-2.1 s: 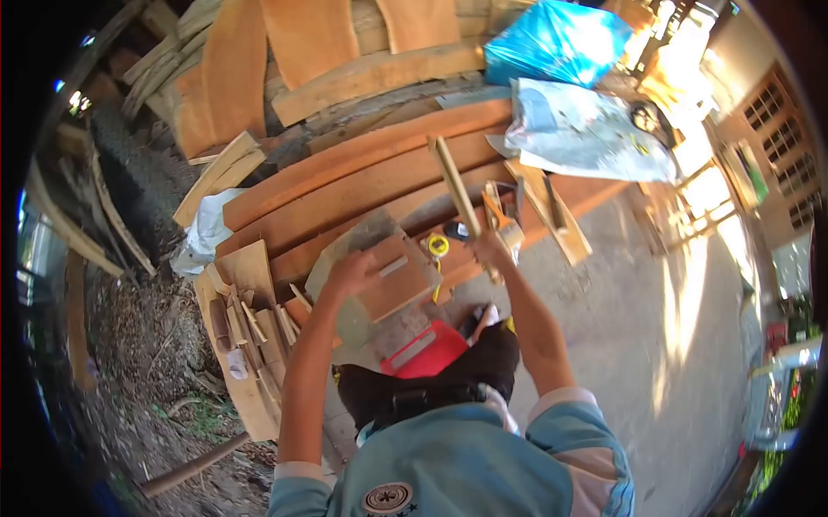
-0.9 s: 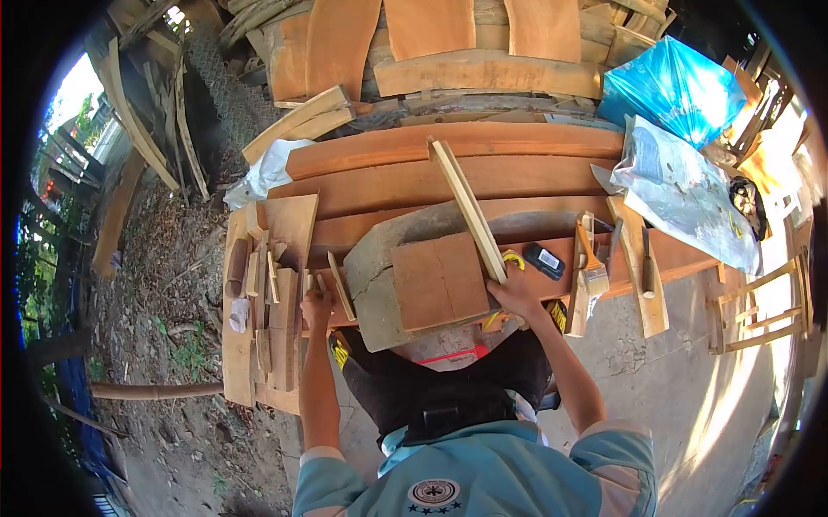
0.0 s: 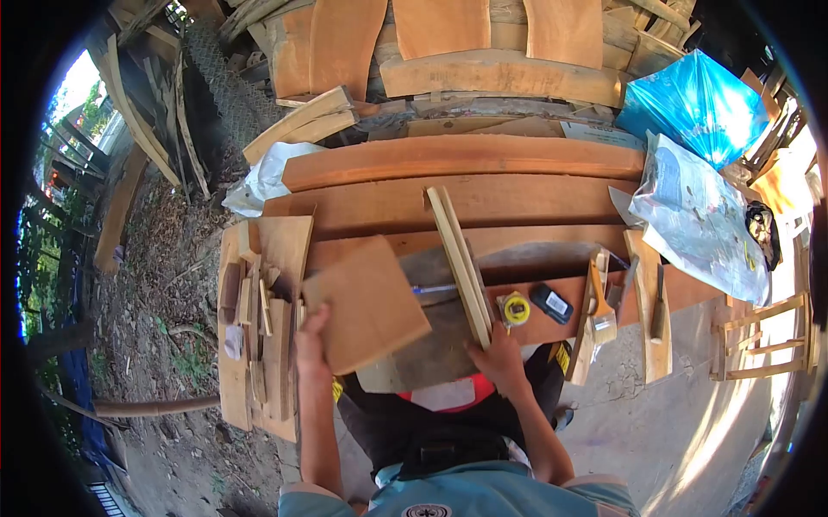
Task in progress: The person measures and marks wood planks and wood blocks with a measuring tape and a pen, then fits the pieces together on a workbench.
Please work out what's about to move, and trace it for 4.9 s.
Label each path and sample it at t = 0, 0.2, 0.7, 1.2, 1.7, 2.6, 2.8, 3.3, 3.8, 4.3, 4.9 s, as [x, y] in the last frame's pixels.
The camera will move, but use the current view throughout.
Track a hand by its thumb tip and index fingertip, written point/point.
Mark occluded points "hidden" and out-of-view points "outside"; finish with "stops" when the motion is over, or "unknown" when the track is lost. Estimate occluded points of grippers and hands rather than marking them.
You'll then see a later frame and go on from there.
bundle of thin wood strips: [461, 269] [462, 262] [465, 262] [490, 273] [394, 308] [444, 353] [450, 352] [453, 350] [454, 348] [453, 346] [446, 349]
square brown wood block: [366, 305] [339, 196] [380, 220] stops
blue ballpoint pen: [433, 288] [433, 288] [433, 288] [441, 289] [329, 320] [464, 322] stops
yellowish wood plank: [651, 305] [651, 305] [651, 305] [651, 305] [651, 305] [651, 305] [651, 305] [654, 309] [659, 318] [677, 337] [694, 298]
left hand: [328, 304]/[324, 293] [311, 204]/[323, 204] [356, 221]/[341, 219] [419, 301]/[421, 289] [326, 351]/[326, 344] [451, 333]/[451, 325] stops
right hand: [469, 344]/[490, 335] [469, 339]/[488, 330] [467, 340]/[488, 330] [477, 340]/[495, 332] [464, 348]/[467, 332] [497, 400]/[514, 367] [643, 363]/[660, 369] [669, 361]/[667, 356] [671, 376]/[669, 372] [684, 399]/[682, 393] [720, 381]/[720, 372]

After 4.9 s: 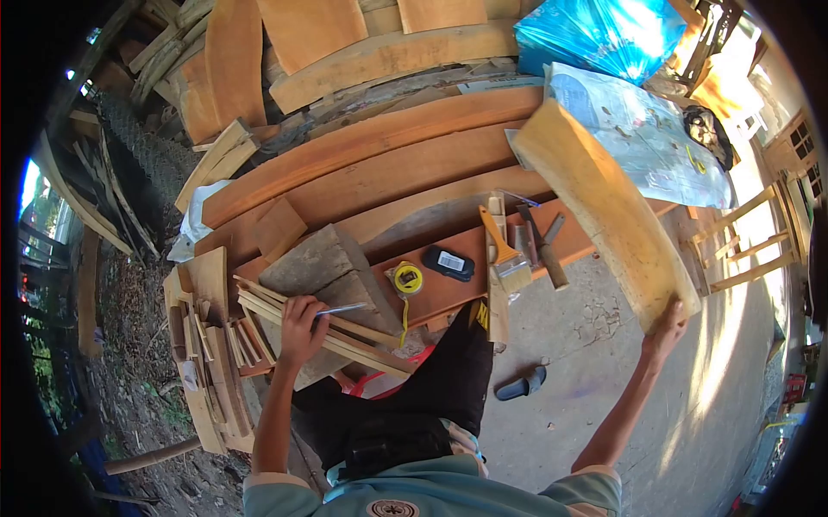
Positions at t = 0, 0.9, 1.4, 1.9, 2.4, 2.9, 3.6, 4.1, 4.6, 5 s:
bundle of thin wood strips: [321, 332] [300, 310] [302, 310] [302, 310] [302, 309] [300, 309] [299, 312] [302, 309] [288, 317] [309, 316]
blue ballpoint pen: [340, 309] [342, 316] [340, 315] [342, 315] [341, 313] [340, 313] [335, 312] [331, 312] [315, 317] [314, 302]
yellowish wood plank: [608, 211] [375, 251] [376, 258] [376, 259] [376, 260] [370, 223] [359, 210] [354, 200] stops
left hand: [325, 316]/[323, 308] [323, 316]/[322, 307] [322, 316]/[322, 307] [323, 314]/[322, 307] [322, 314]/[322, 306] [322, 312]/[320, 307] [326, 318]/[324, 310] [321, 315]/[317, 304] [325, 328]/[315, 304] [298, 347]/[280, 333]
right hand: [678, 299]/[678, 289] [428, 194]/[437, 200] [425, 211]/[440, 218] [425, 214]/[446, 229] [429, 212]/[454, 226] [411, 156]/[428, 171] [324, 160]/[332, 143] [354, 200]/[355, 184] [334, 353]/[320, 312] [318, 349]/[332, 310]

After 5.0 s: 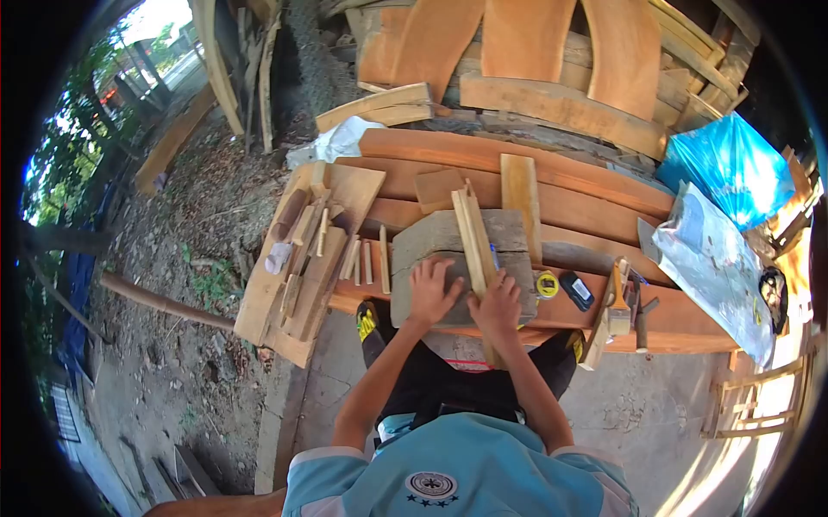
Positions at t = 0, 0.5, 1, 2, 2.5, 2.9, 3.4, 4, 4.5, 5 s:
bundle of thin wood strips: [481, 265] [480, 273] [484, 273] [649, 293] [648, 294] [663, 289] [591, 223] [678, 326] [665, 321] [670, 322]
blue ballpoint pen: [494, 256] [519, 272] [508, 311] [658, 335] [662, 335] [673, 338] [605, 294] [699, 309] hidden hidden
left hand: [459, 284]/[451, 264] [491, 265]/[463, 236] [486, 280]/[469, 257] [487, 264]/[493, 254] [490, 266]/[494, 255] [499, 263]/[505, 245] [600, 255]/[595, 251] [588, 250]/[586, 255] [544, 295]/[540, 296] [542, 297]/[538, 297]
right hand: [470, 296]/[505, 271] [518, 289]/[522, 288] [480, 330]/[497, 325] [658, 345]/[660, 342] [653, 349]/[661, 346] [658, 348]/[664, 349] [588, 306]/[588, 305] [691, 314]/[690, 315] [680, 311]/[676, 314] [681, 314]/[675, 318]

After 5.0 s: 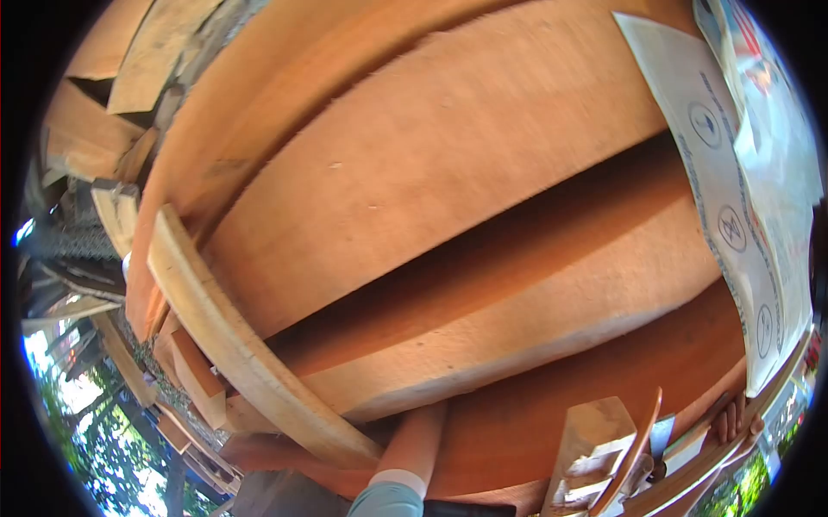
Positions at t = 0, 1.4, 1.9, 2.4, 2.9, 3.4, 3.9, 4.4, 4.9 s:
bundle of thin wood strips: [724, 446] [714, 420] hidden hidden hidden hidden [715, 414] [706, 435] [705, 381]
blue ballpoint pen: hidden hidden hidden hidden hidden outside [726, 404] [717, 424] [731, 371]
blue ballpoint pen: hidden [337, 197] [321, 217] stops
left hand: [456, 346]/[452, 333] [292, 254]/[283, 240] unknown
right hand: [758, 420]/[744, 425] [755, 385]/[749, 394] unknown

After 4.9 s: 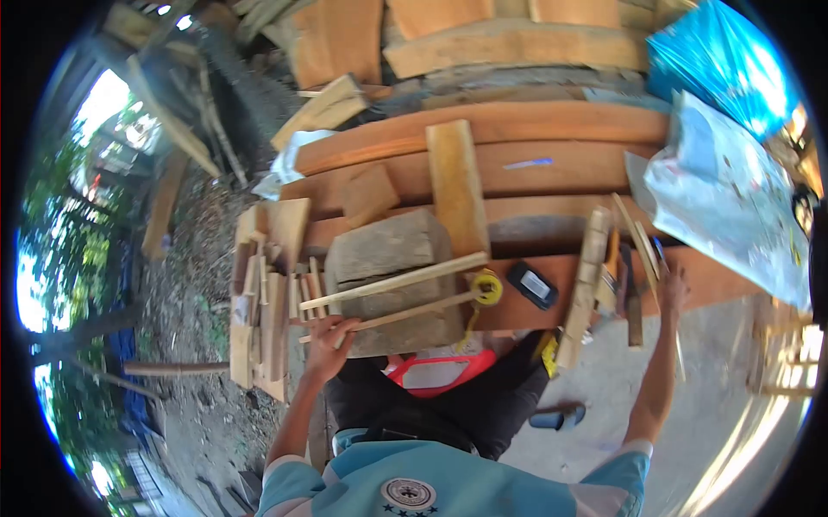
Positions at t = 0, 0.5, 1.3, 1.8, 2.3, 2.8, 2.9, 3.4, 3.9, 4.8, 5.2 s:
bundle of thin wood strips: [649, 265] [654, 288] stops
blue ballpoint pen: [659, 251] [665, 269] stops
thin wood strip: [393, 280] [369, 288] [366, 276] [384, 273] [384, 273] [384, 273] [384, 273] [376, 279] [555, 240] [565, 290] [565, 290]
thin wood strip: [392, 317] [366, 326] [338, 337] [382, 319] [346, 339] [368, 318] [365, 315] [345, 330] stops
narrow hand saw: [636, 293] [636, 293] [636, 293] [636, 293] [636, 293] [636, 293] [636, 293] [636, 293] [636, 293] [636, 293] [616, 315]
left hand: [354, 336]/[358, 324] [383, 333]/[386, 319] [303, 335]/[294, 326] [310, 342]/[309, 332] [320, 334]/[315, 328] [302, 340]/[304, 330] [297, 338]/[298, 327] [395, 323]/[397, 308] [418, 315]/[422, 302] [415, 305]/[417, 293] [415, 305]/[417, 293]
right hand: [665, 265]/[676, 267] [415, 294]/[400, 272] [402, 305]/[386, 291] [491, 297]/[492, 279] [349, 382]/[337, 368] [445, 303]/[451, 297] [446, 301]/[453, 296] [435, 289]/[444, 278] [530, 318]/[536, 318] [595, 339]/[601, 338] [592, 337]/[592, 336]

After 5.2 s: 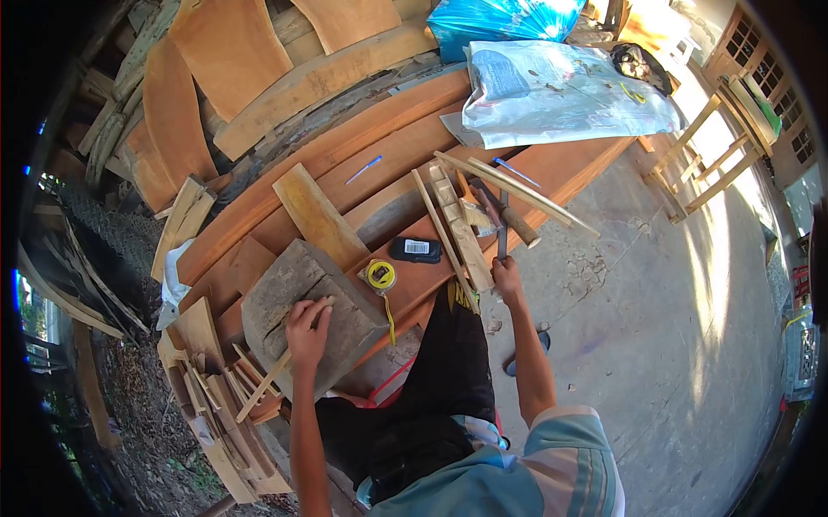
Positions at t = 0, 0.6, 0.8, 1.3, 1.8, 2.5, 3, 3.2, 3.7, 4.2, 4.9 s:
thin wood strip: [282, 361] [278, 364] [279, 362] [277, 365] [279, 366] [266, 369] [258, 354] [250, 345] stops
narrow hand saw: [502, 233] [507, 227] [504, 232] [500, 255] [473, 260] [314, 305] [298, 291] [288, 280] [279, 274] [285, 282] [295, 296]
left hand: [328, 310]/[323, 299] [327, 311]/[323, 302] [327, 310]/[323, 301] [328, 310]/[325, 301] [330, 309]/[326, 298] [306, 303]/[303, 304] [293, 292]/[288, 288] [289, 284]/[286, 282] stops
right hand: [493, 259]/[494, 260] [510, 250]/[519, 239] [509, 259]/[517, 241] [508, 280]/[509, 262] [493, 308]/[482, 290] [350, 338]/[328, 303] [336, 328]/[312, 294] [321, 314]/[297, 281] [321, 314]/[295, 280] [330, 321]/[304, 289] [340, 332]/[313, 303]

